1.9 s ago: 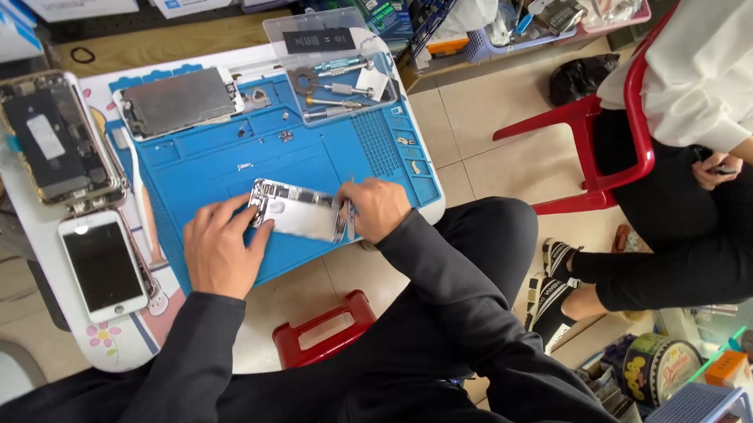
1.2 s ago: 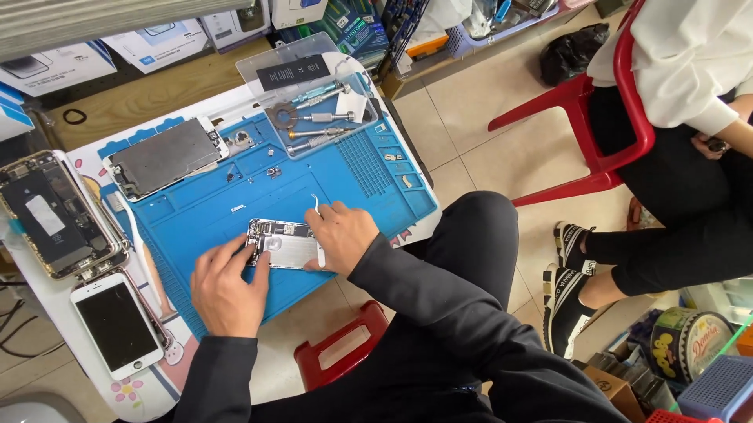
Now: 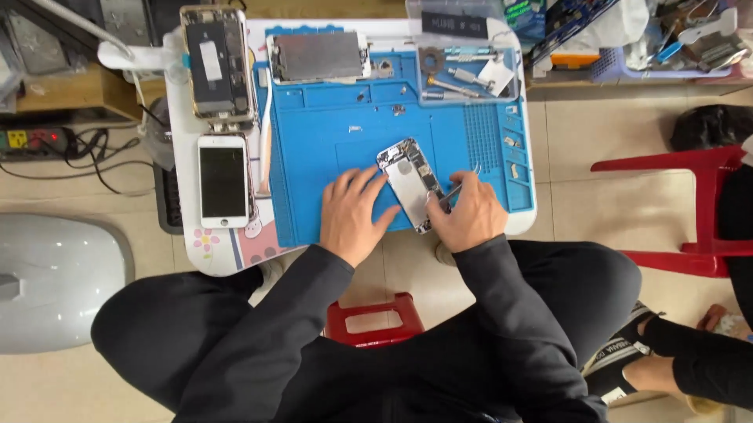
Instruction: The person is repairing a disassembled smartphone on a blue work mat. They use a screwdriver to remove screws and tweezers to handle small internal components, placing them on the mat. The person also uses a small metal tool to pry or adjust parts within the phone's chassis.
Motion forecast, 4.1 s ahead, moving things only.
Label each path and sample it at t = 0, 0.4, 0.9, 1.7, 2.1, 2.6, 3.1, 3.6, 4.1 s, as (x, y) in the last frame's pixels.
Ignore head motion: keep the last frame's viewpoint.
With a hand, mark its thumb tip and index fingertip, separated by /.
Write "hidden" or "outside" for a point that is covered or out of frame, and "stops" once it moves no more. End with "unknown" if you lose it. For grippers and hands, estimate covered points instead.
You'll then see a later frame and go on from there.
open silver phone chassis: (412, 184) (400, 185) (389, 181) (398, 193) stops
curved metal tweezers: (456, 189) (438, 195) (456, 174) (451, 180) stops
silver precision screwdriver: (468, 78) (468, 78) (468, 78) (468, 78) (474, 81) (507, 71) (453, 134) (411, 138) (404, 139)
left hand: (396, 206)/(384, 178) (397, 201)/(378, 159) (397, 182)/(382, 149) (394, 187)/(385, 158) (365, 205)/(375, 184) (383, 207)/(382, 190) (386, 190)/(378, 164) stops
right hand: (431, 199)/(455, 182) (426, 207)/(431, 195) (449, 180)/(448, 178) (455, 131)/(459, 139) (477, 84)/(482, 78) (489, 69)/(490, 69) (440, 135)/(445, 136) (388, 143)/(394, 139) (382, 146)/(386, 143)

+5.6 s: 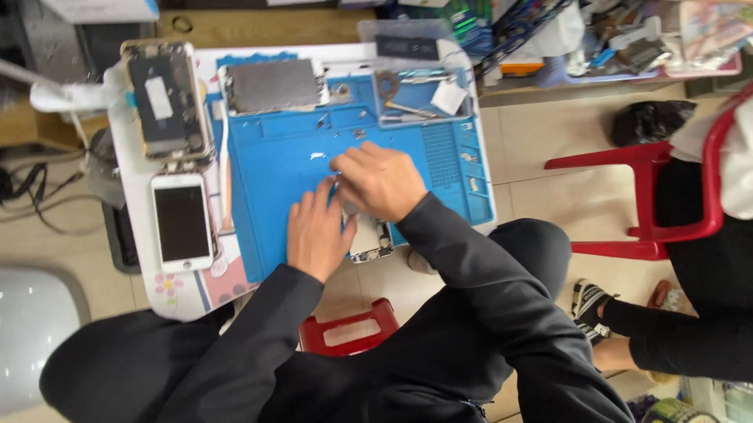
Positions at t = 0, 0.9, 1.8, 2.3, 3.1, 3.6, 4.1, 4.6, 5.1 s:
silver precision screwdriver: (338, 180) hidden hidden (335, 180) (334, 175) (336, 179) (336, 176) (348, 176) (358, 164)
right hand: (334, 174)/(343, 173) (335, 183)/(334, 182) (336, 173)/(337, 170) (337, 172)/(341, 172) (339, 172)/(342, 171) (346, 171)/(335, 165) (345, 167)/(333, 162) (344, 179)/(335, 163) (356, 173)/(346, 154)

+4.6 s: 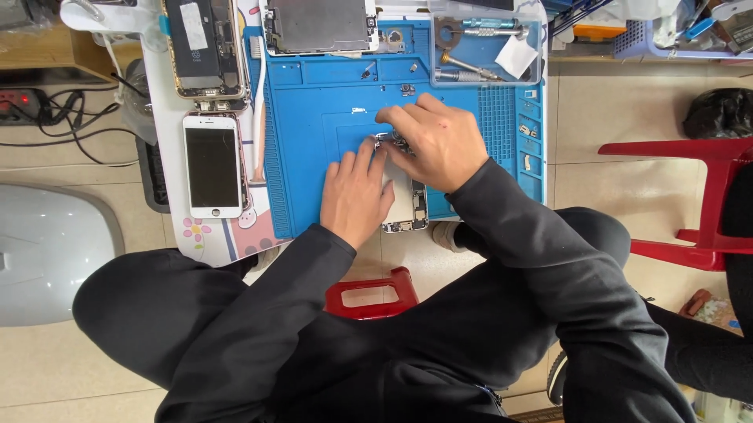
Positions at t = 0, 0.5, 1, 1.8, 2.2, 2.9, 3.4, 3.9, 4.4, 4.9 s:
silver precision screwdriver: (394, 139) (408, 126) (467, 98) (500, 48) (488, 56) stops
left hand: (387, 184)/(382, 151) (388, 183)/(382, 153) (381, 163)/(372, 135) (400, 165)/(396, 137) (402, 165)/(399, 133) (409, 170)/(403, 143) (403, 164)/(393, 144) (385, 136)/(383, 136) (398, 137)/(393, 142) (406, 136)/(395, 139)
right hand: (390, 141)/(383, 122) (405, 135)/(398, 113) (439, 101)/(458, 94) (489, 53)/(493, 41) (494, 71)/(489, 59) (464, 174)/(465, 156) (501, 132)/(587, 88) (476, 170)/(460, 148) (466, 164)/(456, 170) (466, 165)/(460, 171)

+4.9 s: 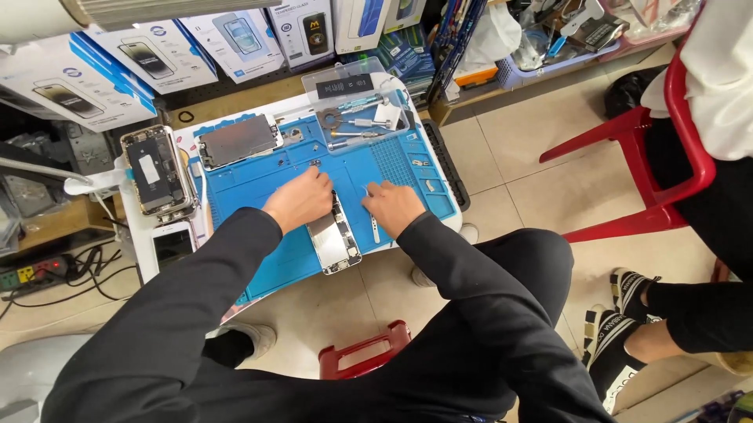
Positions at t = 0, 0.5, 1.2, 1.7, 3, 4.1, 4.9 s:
curved metal tweezers: (374, 221) (374, 221) (371, 219) (363, 217) (354, 175) (334, 182) (318, 205)
left hand: (316, 195)/(308, 200) (314, 194)/(306, 199) (317, 213)/(314, 202) (317, 218)/(313, 205) (295, 211)/(288, 212) (286, 200)/(273, 198) (288, 198)/(275, 195)
right hand: (378, 203)/(376, 209) (376, 202)/(378, 209) (375, 198)/(373, 203) (377, 200)/(379, 206) (345, 184)/(344, 182) (301, 190)/(303, 189) (297, 197)/(291, 210)

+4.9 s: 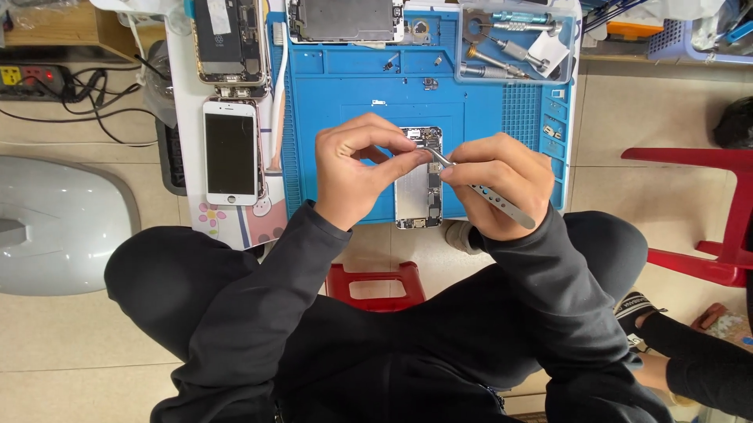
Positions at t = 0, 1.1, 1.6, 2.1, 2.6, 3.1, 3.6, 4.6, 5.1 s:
curved metal tweezers: (480, 188) (479, 183) (481, 184) (471, 184) (476, 178) (496, 177) (506, 171) (499, 171) (482, 188)
left hand: (430, 154)/(418, 145) (429, 153)/(418, 143) (423, 148)/(413, 139) (424, 152)/(414, 143) (424, 146)/(415, 134) (419, 141)/(421, 133) (427, 147)/(421, 139) (407, 155)/(400, 147) (416, 153)/(409, 145)
right hand: (451, 162)/(441, 180) (448, 156)/(438, 175) (450, 158)/(439, 173) (440, 158)/(431, 175) (442, 153)/(434, 170) (454, 150)/(448, 161) (461, 148)/(464, 147) (462, 154)/(456, 149) (451, 169)/(441, 171)

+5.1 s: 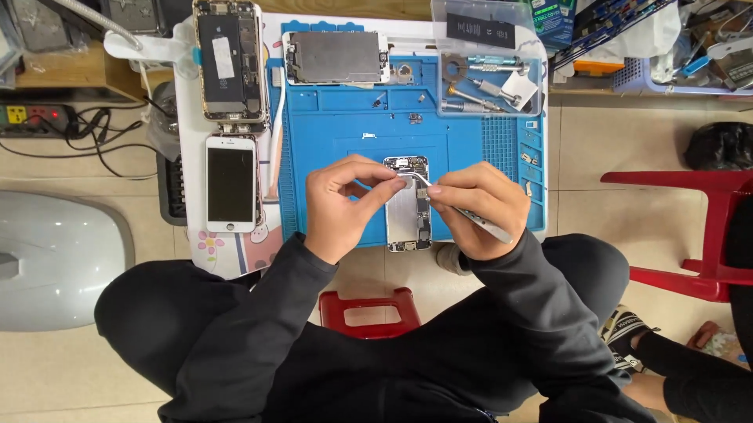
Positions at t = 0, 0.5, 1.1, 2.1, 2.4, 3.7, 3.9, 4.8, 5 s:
curved metal tweezers: (464, 209) (457, 213) (464, 201) (465, 196) (466, 194) (472, 179) (468, 178) (378, 132) (373, 134)
tiny phone component: (401, 175) (400, 177) (399, 184) (408, 189) (408, 187) (410, 187) (407, 186) (341, 128) (335, 131)
left hand: (403, 180)/(397, 172) (400, 182)/(396, 175) (399, 182)/(398, 172) (401, 183)/(408, 182) (401, 184)/(408, 181) (403, 186)/(412, 180) (401, 185)/(405, 172) (399, 219)/(378, 179) (398, 219)/(376, 181)
right hand: (435, 193)/(426, 195) (429, 195)/(422, 201) (430, 194)/(424, 192) (432, 186)/(423, 186) (432, 183)/(424, 185) (440, 175)/(426, 183) (436, 176)/(425, 182) (360, 130)/(353, 127) (355, 133)/(350, 131)

